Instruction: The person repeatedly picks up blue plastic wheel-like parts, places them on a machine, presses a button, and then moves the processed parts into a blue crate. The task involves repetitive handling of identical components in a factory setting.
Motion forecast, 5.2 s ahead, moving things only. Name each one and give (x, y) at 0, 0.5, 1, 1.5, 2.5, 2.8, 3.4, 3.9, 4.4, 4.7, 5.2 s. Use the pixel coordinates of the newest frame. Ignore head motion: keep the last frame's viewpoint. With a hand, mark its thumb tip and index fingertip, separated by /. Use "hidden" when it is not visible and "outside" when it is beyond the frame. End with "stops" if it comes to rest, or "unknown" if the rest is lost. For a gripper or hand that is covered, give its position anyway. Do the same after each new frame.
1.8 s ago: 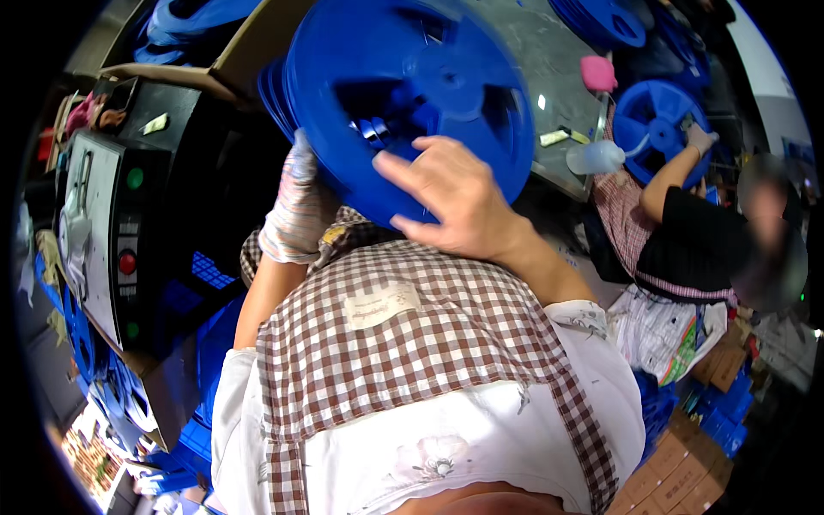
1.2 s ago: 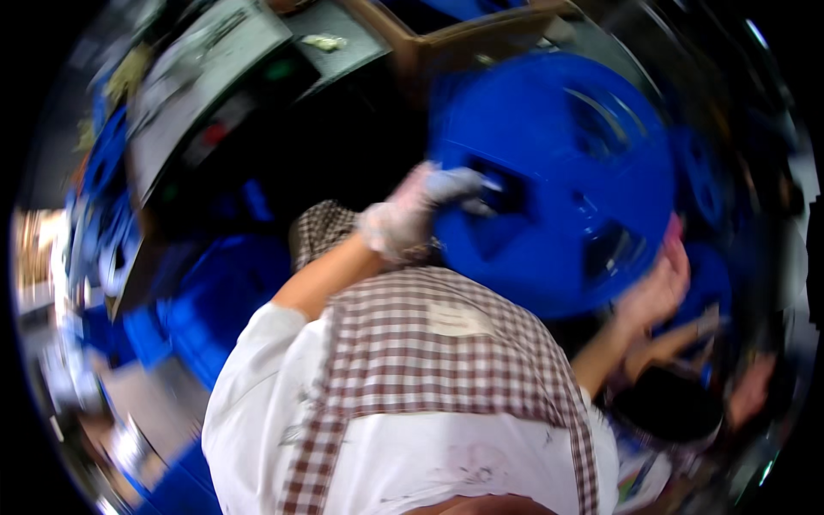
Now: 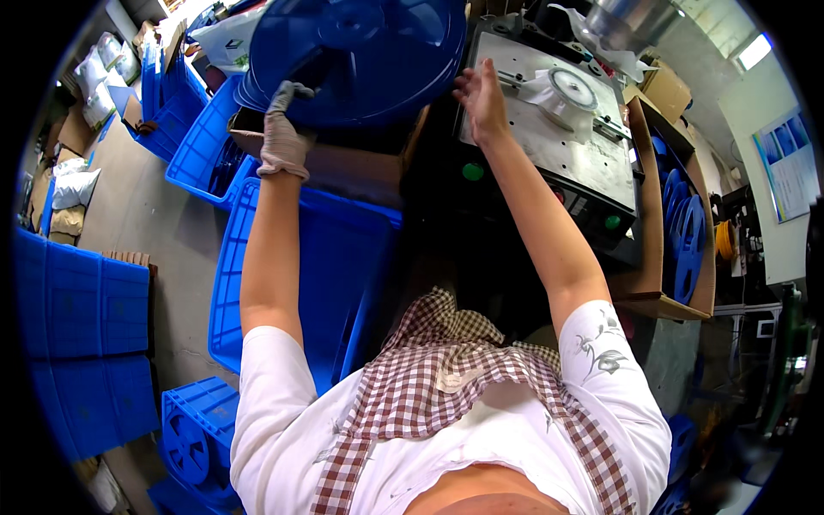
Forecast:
stack of blue plastic reel discs: (354, 45) (349, 43) (406, 211) stops
blue plastic reel disc: (354, 23) (332, 37) (330, 44) (312, 66) (345, 280) (315, 261) (307, 237) (352, 253) (480, 260) (499, 271) (548, 272)
blue plastic reel disc with hub: hidden hidden hidden hidden hidden (706, 278) (666, 219) (696, 228) (636, 296) (576, 331) (618, 321)
left hand: (290, 82)/(298, 83) (302, 133)/(277, 99) (290, 87)/(242, 90) (262, 120)/(250, 108) (359, 286)/(360, 245) (357, 278)/(357, 250) (322, 346)/(314, 319) (366, 288)/(375, 243) (514, 303)/(517, 240) (540, 308)/(525, 232) (561, 308)/(544, 232)
right hand: (489, 55)/(479, 54) (390, 69)/(408, 44) (385, 78)/(396, 51) (400, 67)/(416, 43) (392, 333)/(389, 306) (588, 272)/(600, 238) (685, 251)/(689, 231) (706, 248)/(714, 227) (606, 303)/(604, 248) (557, 304)/(563, 239) (570, 291)/(575, 236)

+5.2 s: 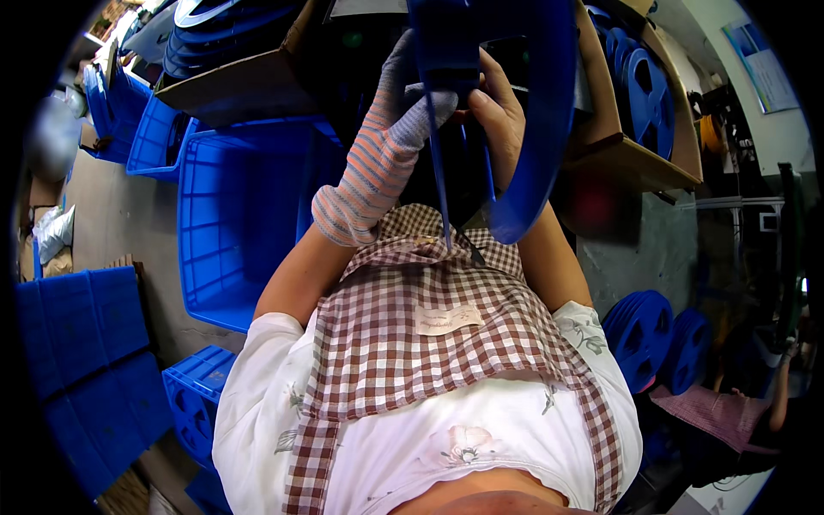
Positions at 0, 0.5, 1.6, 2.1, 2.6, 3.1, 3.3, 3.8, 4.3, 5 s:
blue plastic reel disc: (431, 77) (432, 72) (439, 78) (440, 79) (394, 85) (489, 51) (491, 61) (492, 63) (352, 95) (458, 4)
blue plastic reel disc with hub: (509, 71) (508, 63) (506, 66) (508, 68) (475, 83) (515, 69) (518, 70) (520, 77) (433, 80) outside
left hand: (445, 100)/(416, 41) (448, 94)/(422, 40) (443, 101)/(413, 37) (440, 98)/(416, 44) (397, 102)/(400, 55) (476, 103)/(434, 27) (476, 105)/(442, 37) (445, 91)/(447, 45) (392, 116)/(396, 76) (366, 3)/outside
right hand: (467, 93)/(467, 45) (468, 86)/(469, 43) (468, 88)/(468, 47) (471, 90)/(474, 48) (461, 87)/(466, 45) (515, 90)/(467, 95) (517, 88)/(467, 86) (503, 93)/(476, 68) (459, 94)/(461, 50) outside

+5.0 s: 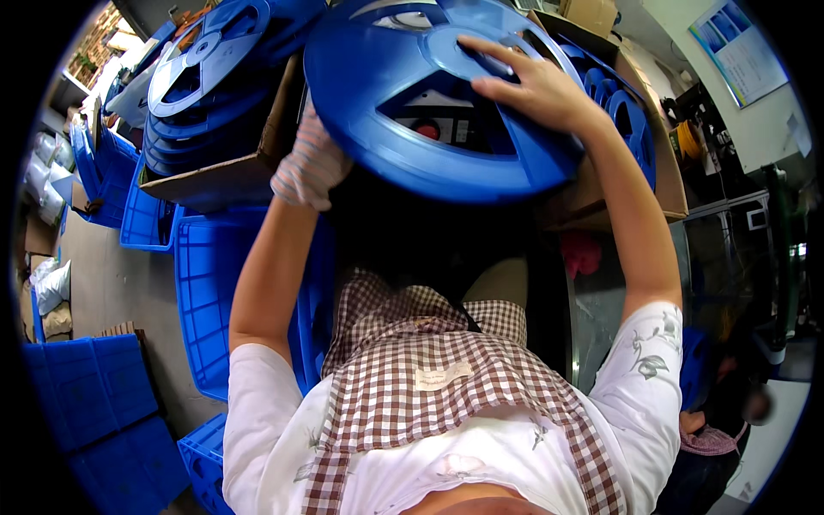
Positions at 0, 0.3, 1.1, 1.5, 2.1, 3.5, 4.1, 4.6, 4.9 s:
blue plastic reel disc: (431, 90) (418, 33) (418, 35) (418, 35) (418, 35) hidden (298, 319) (287, 342) (287, 342)
blue plastic reel disc with hub: (453, 62) (417, 10) (418, 17) (418, 17) (418, 17) hidden (310, 316) (296, 341) (296, 341)
blue plastic reel disc with hub: (633, 135) (633, 135) (633, 135) (633, 135) (619, 150) (673, 195) (608, 135) (623, 143) (632, 157)
left hand: (336, 106)/(349, 96) (336, 44)/(344, 31) (312, 127)/(282, 102) (315, 150)/(301, 126) (289, 198)/(280, 176) unknown
right hand: (475, 89)/(466, 41) (429, 10)/outside (530, 67)/(553, 30) (514, 131)/(537, 94) (641, 160)/(651, 150) (677, 240)/(639, 188) (629, 187)/(575, 148) (639, 195)/(591, 152) (645, 207)/(597, 159)

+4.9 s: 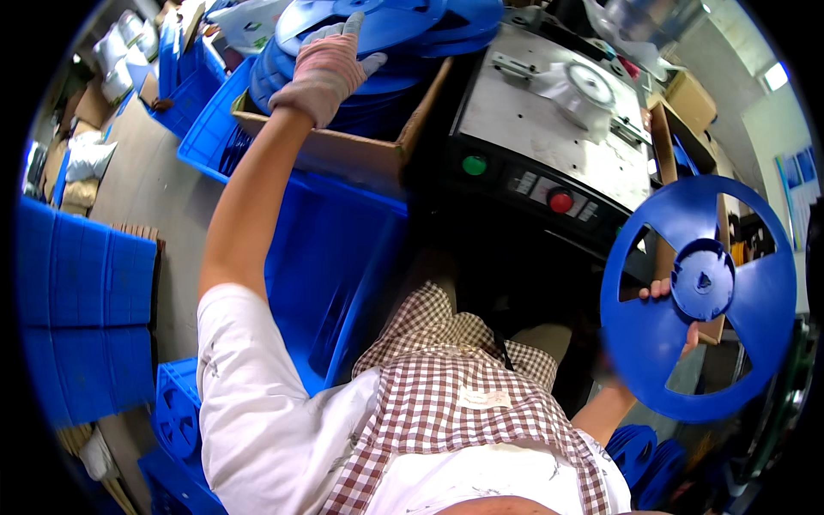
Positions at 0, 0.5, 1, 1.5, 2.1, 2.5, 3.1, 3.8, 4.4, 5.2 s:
blue plastic reel disc with hub: (702, 283) (636, 253) (655, 328) (632, 312) (564, 314) (569, 299) (593, 288) (570, 263) (583, 76) (583, 86)
blue plastic reel disc: (360, 19) outside (576, 290) (546, 250) (487, 250) (487, 244) (518, 261) (500, 244) (574, 95) (578, 106)
left hand: (364, 56)/(348, 23) (252, 84)/(243, 77) (580, 393)/(610, 332) (538, 318)/(539, 243) (533, 293)/(534, 221) (534, 272)/(524, 212) (525, 291)/(519, 228) (530, 288)/(529, 238) (501, 71)/(512, 61) (458, 142)/(442, 95)
right hand: (696, 327)/(676, 275) (609, 287)/(635, 249) (597, 320)/(570, 263) (591, 320)/(567, 257) (561, 291)/(573, 230) (559, 281)/(569, 227) (561, 284)/(571, 225) (554, 286)/(579, 221) (591, 87)/(606, 62) (633, 183)/(668, 148)

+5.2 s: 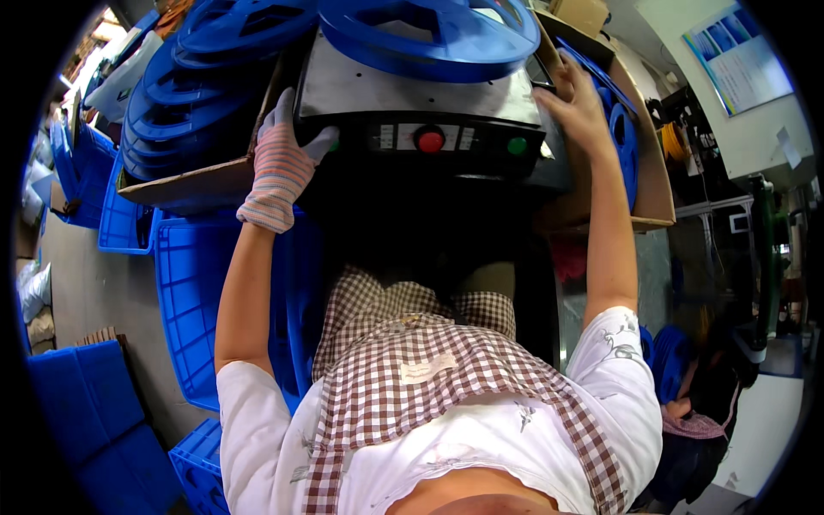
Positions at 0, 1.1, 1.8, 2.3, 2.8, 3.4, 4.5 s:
blue plastic reel disc with hub: (429, 10) (429, 10) (426, 12) (428, 23) (108, 345) (297, 326) (272, 419)
blue plastic reel disc: (429, 31) (429, 31) (424, 31) (427, 43) (124, 349) (285, 328) (259, 418)
blue plastic reel disc with hub: (623, 148) (623, 148) (627, 140) (677, 225) (666, 235) (662, 210) (617, 224)
blue plastic reel disc: (245, 23) (245, 23) (245, 23) (245, 23) hidden hidden (186, 48)
left hand: (321, 128)/(288, 89) (386, 129)/(383, 101) (377, 58)/(398, 31) (351, 25)/(366, 13) (99, 382)/(85, 362) (278, 355)/(276, 350) (193, 123)/(194, 69)
right hand: (523, 95)/(552, 48) (431, 215)/(436, 194) (626, 149)/(625, 155) (678, 252)/(654, 208) (668, 277)/(636, 232) (681, 270)/(622, 218) (621, 265)/(562, 231)

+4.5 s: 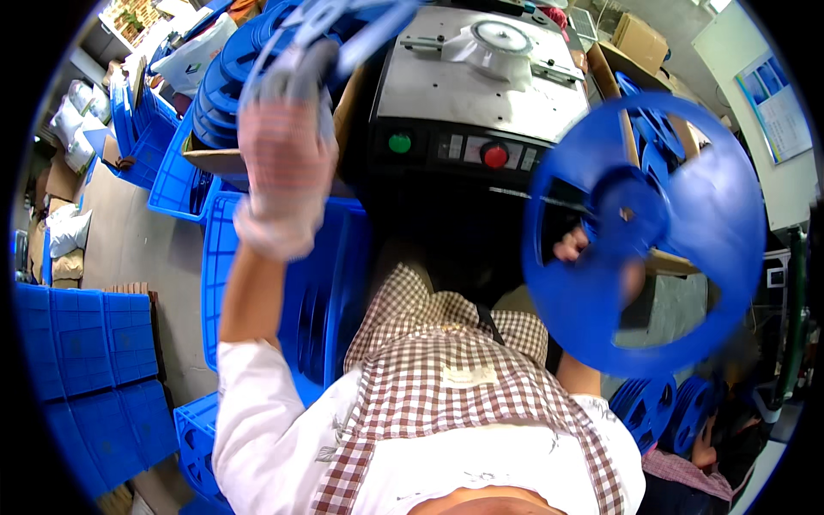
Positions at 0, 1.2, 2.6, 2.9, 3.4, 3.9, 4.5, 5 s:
blue plastic reel disc with hub: (631, 219) (478, 307) (498, 176) (496, 40) (462, 24) (477, 28) stops
blue plastic reel disc: (328, 32) (382, 244) (441, 190) (483, 67) (462, 44) (474, 44) stops
blue plastic reel disc with hub: hidden (653, 182) (653, 182) (653, 182) (653, 182) (653, 182) (647, 175) (640, 151)
left hand: (313, 88)/(328, 49) (429, 257)/(421, 201) (426, 195)/(433, 170) (394, 65)/(406, 57) (388, 47)/(399, 39) (373, 132)/(348, 92) (330, 134)/(325, 104) (414, 64)/(427, 37)
right hand: (634, 254)/(584, 222) (469, 241)/(476, 176) (521, 205)/(524, 132) (512, 58)/(517, 25) (479, 26)/(486, 2) (561, 143)/(589, 97) (639, 171)/(668, 176) (664, 168)/(670, 163)

